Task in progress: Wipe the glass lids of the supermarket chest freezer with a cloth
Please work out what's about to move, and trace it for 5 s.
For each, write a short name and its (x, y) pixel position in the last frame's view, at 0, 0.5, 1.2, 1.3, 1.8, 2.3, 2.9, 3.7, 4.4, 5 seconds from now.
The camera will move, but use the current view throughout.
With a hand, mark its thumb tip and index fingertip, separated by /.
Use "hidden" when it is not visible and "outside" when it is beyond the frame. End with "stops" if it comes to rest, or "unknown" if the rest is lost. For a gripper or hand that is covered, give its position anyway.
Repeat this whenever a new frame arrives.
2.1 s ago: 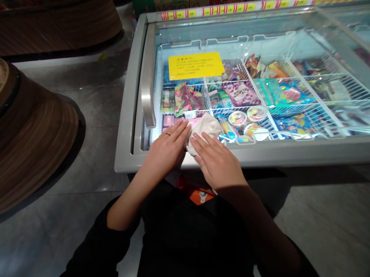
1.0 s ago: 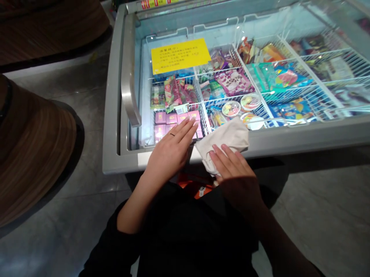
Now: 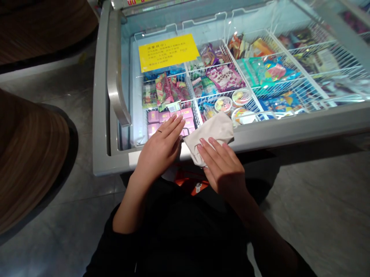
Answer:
white cloth: (209, 137) (218, 134) (254, 129) (255, 126) (266, 121) (279, 119) (280, 118) (315, 121) (328, 112) (329, 111)
left hand: (179, 139)/(191, 120) (181, 139)/(192, 122) (217, 131)/(233, 115) (223, 131)/(240, 115) (226, 134)/(241, 117) (225, 134)/(239, 118) (226, 135)/(240, 118) (272, 126)/(287, 111) (270, 129)/(287, 113) (270, 129)/(283, 115)
right hand: (208, 162)/(196, 143) (216, 158)/(205, 140) (240, 152)/(236, 132) (240, 148)/(237, 128) (250, 146)/(247, 125) (262, 143)/(261, 122) (268, 143)/(263, 123) (297, 141)/(292, 121) (306, 134)/(303, 114) (309, 134)/(304, 115)

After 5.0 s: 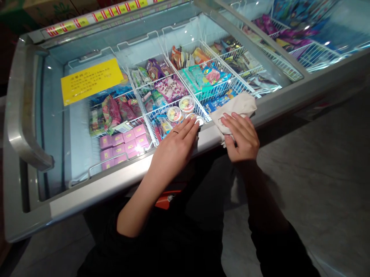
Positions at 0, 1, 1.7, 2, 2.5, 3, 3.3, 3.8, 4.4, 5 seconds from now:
white cloth: (233, 113) (208, 109) (196, 119) (194, 109) (189, 112) (174, 118) (168, 129) (177, 124) (182, 129) (176, 132)
left hand: (194, 139)/(202, 124) (163, 145)/(170, 127) (164, 147)/(171, 129) (162, 146)/(170, 126) (136, 152)/(145, 130) (119, 155)/(125, 134) (122, 157)/(129, 136) stops
right hand: (227, 136)/(220, 119) (207, 127)/(197, 114) (198, 134)/(184, 126) (190, 126)/(178, 113) (184, 131)/(174, 117) (172, 139)/(162, 124) (168, 150)/(158, 134) (174, 131)/(171, 113) (185, 136)/(171, 132) (180, 137)/(168, 134)

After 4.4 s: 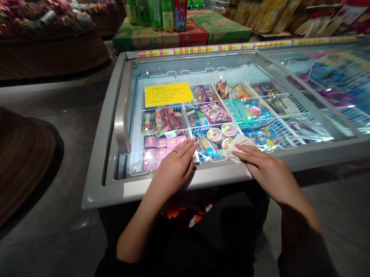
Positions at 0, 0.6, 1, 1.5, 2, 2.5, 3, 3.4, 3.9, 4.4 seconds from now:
white cloth: (243, 151) (238, 152) (223, 154) (224, 154) (223, 149) (217, 149) (204, 142) (209, 144) (204, 147) (203, 147)
left hand: (193, 158)/(202, 144) (192, 159)/(201, 145) (192, 159)/(198, 145) (189, 161)/(197, 146) (168, 162)/(176, 145) (169, 163)/(175, 145) (169, 162)/(175, 146) (168, 162)/(174, 146) (166, 162)/(174, 147) (147, 168)/(155, 151)
right hand: (245, 158)/(228, 151) (242, 158)/(227, 151) (228, 162)/(211, 158) (222, 162)/(205, 157) (225, 159)/(209, 152) (219, 159)/(204, 149) (205, 158)/(191, 145) (204, 160)/(197, 143) (201, 161)/(194, 146) (203, 161)/(194, 148)

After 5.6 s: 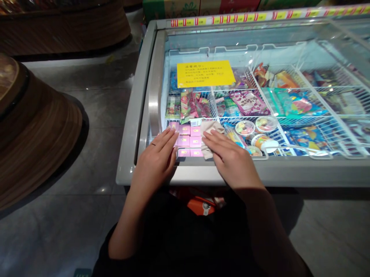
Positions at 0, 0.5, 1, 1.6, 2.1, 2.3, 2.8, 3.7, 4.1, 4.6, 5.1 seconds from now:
white cloth: (213, 138) (212, 142) (198, 133) (183, 138) (182, 131) (177, 153) (176, 144) (201, 137) (229, 132) (222, 131) (215, 131)
left hand: (174, 149)/(183, 132) (173, 147)/(181, 131) (167, 145)/(175, 129) (155, 146)/(163, 126) (153, 147)/(159, 128) (152, 148)/(158, 127) (152, 147)/(159, 127) (154, 148)/(161, 126) (173, 151)/(185, 130) (183, 138)/(192, 122) (171, 127)/(180, 110)
right hand: (217, 150)/(197, 139) (209, 152)/(196, 141) (209, 145)/(192, 131) (194, 151)/(177, 140) (193, 146)/(173, 131) (189, 158)/(166, 154) (187, 152)/(167, 142) (209, 149)/(192, 131) (229, 141)/(216, 126) (226, 138)/(210, 123) (220, 138)/(201, 122)

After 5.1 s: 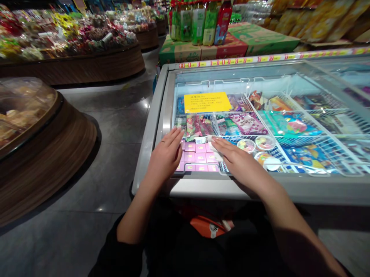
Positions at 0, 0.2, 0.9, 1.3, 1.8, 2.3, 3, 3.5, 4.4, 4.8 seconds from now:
white cloth: (217, 148) (201, 144) (193, 150) (187, 152) (190, 150) (203, 146) (204, 146) (212, 144) (233, 147) (233, 154)
left hand: (180, 145)/(188, 132) (176, 134)/(182, 121) (167, 136)/(179, 121) (169, 136)/(178, 119) (171, 137)/(181, 119) (173, 136)/(179, 118) (181, 140)/(194, 124) (184, 144)/(200, 130) (189, 149)/(205, 136) (188, 148)/(203, 136)
right hand: (222, 155)/(205, 141) (210, 151)/(192, 139) (202, 155)/(181, 144) (193, 156)/(174, 146) (195, 155)/(180, 144) (203, 152)/(195, 137) (201, 155)/(198, 139) (209, 154)/(205, 137) (229, 152)/(227, 135) (231, 158)/(227, 140)

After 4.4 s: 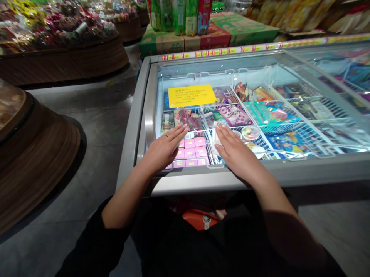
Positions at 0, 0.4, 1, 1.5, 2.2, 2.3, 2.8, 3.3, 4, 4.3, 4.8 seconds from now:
white cloth: (219, 139) (220, 147) (227, 143) (232, 141) (232, 139) (232, 144) (235, 139) (244, 138) (260, 145) (258, 133) (266, 132)
left hand: (175, 146)/(190, 131) (174, 145)/(189, 130) (184, 146)/(197, 132) (209, 140)/(219, 127) (214, 143)/(223, 131) (215, 143)/(223, 131) (215, 142)/(222, 131) (227, 139)/(236, 125) (237, 142)/(244, 129) (242, 145)/(250, 133) (243, 143)/(250, 131)
right hand: (215, 145)/(213, 128) (217, 150)/(213, 133) (223, 146)/(218, 130) (231, 145)/(224, 129) (233, 143)/(225, 127) (234, 147)/(224, 131) (238, 143)/(228, 128) (244, 142)/(235, 127) (262, 147)/(248, 131) (258, 135)/(250, 120) (267, 135)/(259, 120)

